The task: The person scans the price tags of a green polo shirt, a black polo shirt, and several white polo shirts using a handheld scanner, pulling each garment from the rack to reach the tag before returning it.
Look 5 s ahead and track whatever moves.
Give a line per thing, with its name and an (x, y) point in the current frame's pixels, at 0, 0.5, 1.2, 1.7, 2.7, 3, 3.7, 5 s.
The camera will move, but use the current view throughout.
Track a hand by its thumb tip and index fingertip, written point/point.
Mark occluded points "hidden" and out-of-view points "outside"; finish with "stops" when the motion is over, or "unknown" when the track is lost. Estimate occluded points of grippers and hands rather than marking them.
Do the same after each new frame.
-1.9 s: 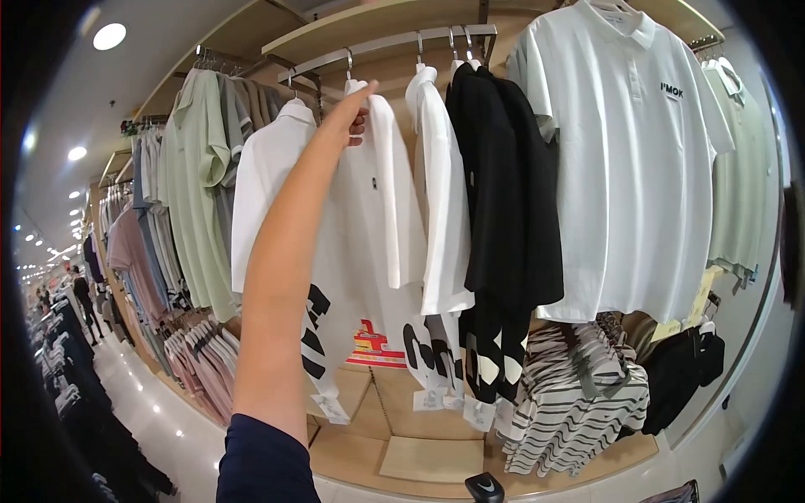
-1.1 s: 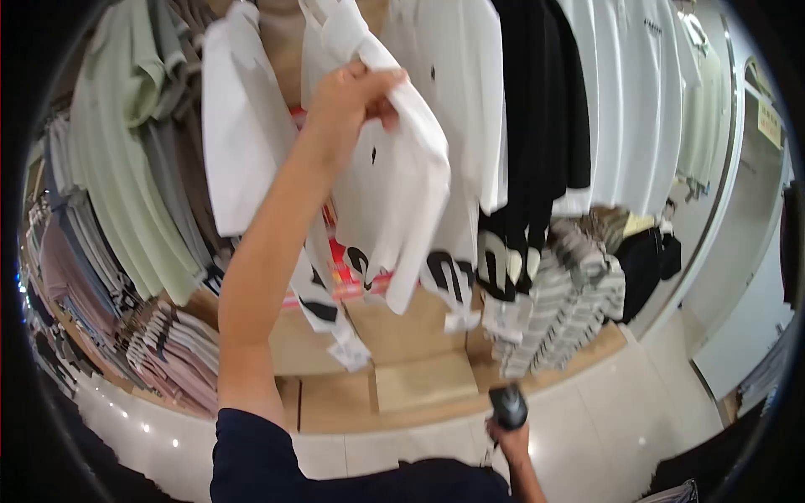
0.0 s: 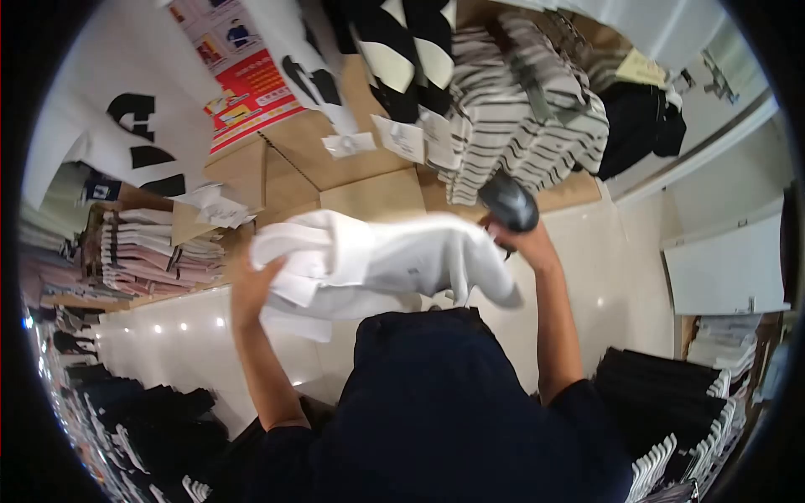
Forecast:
black handheld barcode scanner: (508, 205) (479, 257) (457, 224) (403, 253) (396, 230) (411, 284) (433, 259) hidden
white polo shirt with black lettering: (384, 262) (308, 248) (262, 232) (343, 285) (373, 291) (374, 245) (348, 268) (177, 96)
left hand: (280, 258)/(271, 239) (181, 313)/(172, 289) (118, 321)/(124, 296) (313, 285)/(305, 270) (367, 298)/(367, 280) (346, 288)/(345, 273) (323, 295)/(305, 279) (221, 273)/(223, 266)
right hand: (491, 236)/(492, 212) (468, 266)/(469, 264) (443, 240)/(440, 231) (390, 279)/(391, 246) (391, 266)/(393, 237) (409, 313)/(409, 296) (417, 288)/(425, 283) unknown

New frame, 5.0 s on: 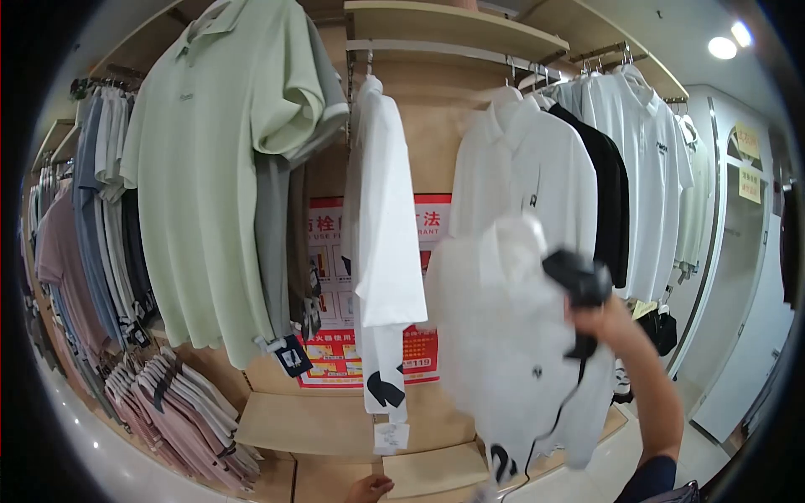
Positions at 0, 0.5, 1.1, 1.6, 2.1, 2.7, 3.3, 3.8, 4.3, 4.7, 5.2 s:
black handheld barcode scanner: (580, 283) (520, 174) (452, 86) (501, 176) (485, 136) (371, 86) (506, 324) (519, 472) (545, 454) (521, 479) (519, 482)
white polo shirt with black lettering: (516, 340) (503, 286) (486, 232) (461, 254) stops
white polo shirt with black lettering: (384, 239) (384, 239) (384, 239) (384, 239) (384, 239) (389, 248) (422, 344) (447, 500) (427, 502) (359, 498) (281, 473)

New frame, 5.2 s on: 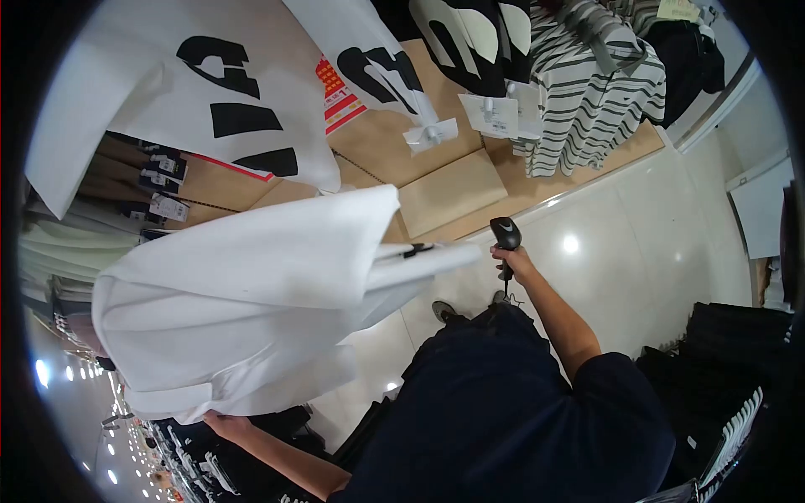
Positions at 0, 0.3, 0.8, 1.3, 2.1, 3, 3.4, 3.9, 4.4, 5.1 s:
black handheld barcode scanner: (506, 236) (470, 248) (448, 278) (449, 271) (418, 284) (421, 260) (352, 299) (433, 333) (430, 295) (327, 340)
white polo shirt with black lettering: (252, 308) (250, 319) (227, 327) (220, 332) (227, 340) (314, 295) (361, 247) (337, 293) (362, 287) (316, 309)
left hand: (201, 413)/(195, 391) (194, 412)/(193, 390) (210, 411)/(212, 391) (220, 433)/(217, 414) (202, 449)/(193, 428) (312, 355)/(307, 349) (352, 343)/(348, 331) (344, 343)/(340, 334) (330, 355)/(320, 349) (271, 307)/(265, 299)
right hand: (491, 250)/(494, 249) (466, 253)/(456, 261) (450, 305)/(443, 295) (444, 289)/(444, 287) (428, 305)/(418, 298) (416, 293)/(416, 278) (362, 329)/(359, 308) (444, 352)/(431, 332) (436, 316)/(427, 299) (338, 369)/(313, 326)

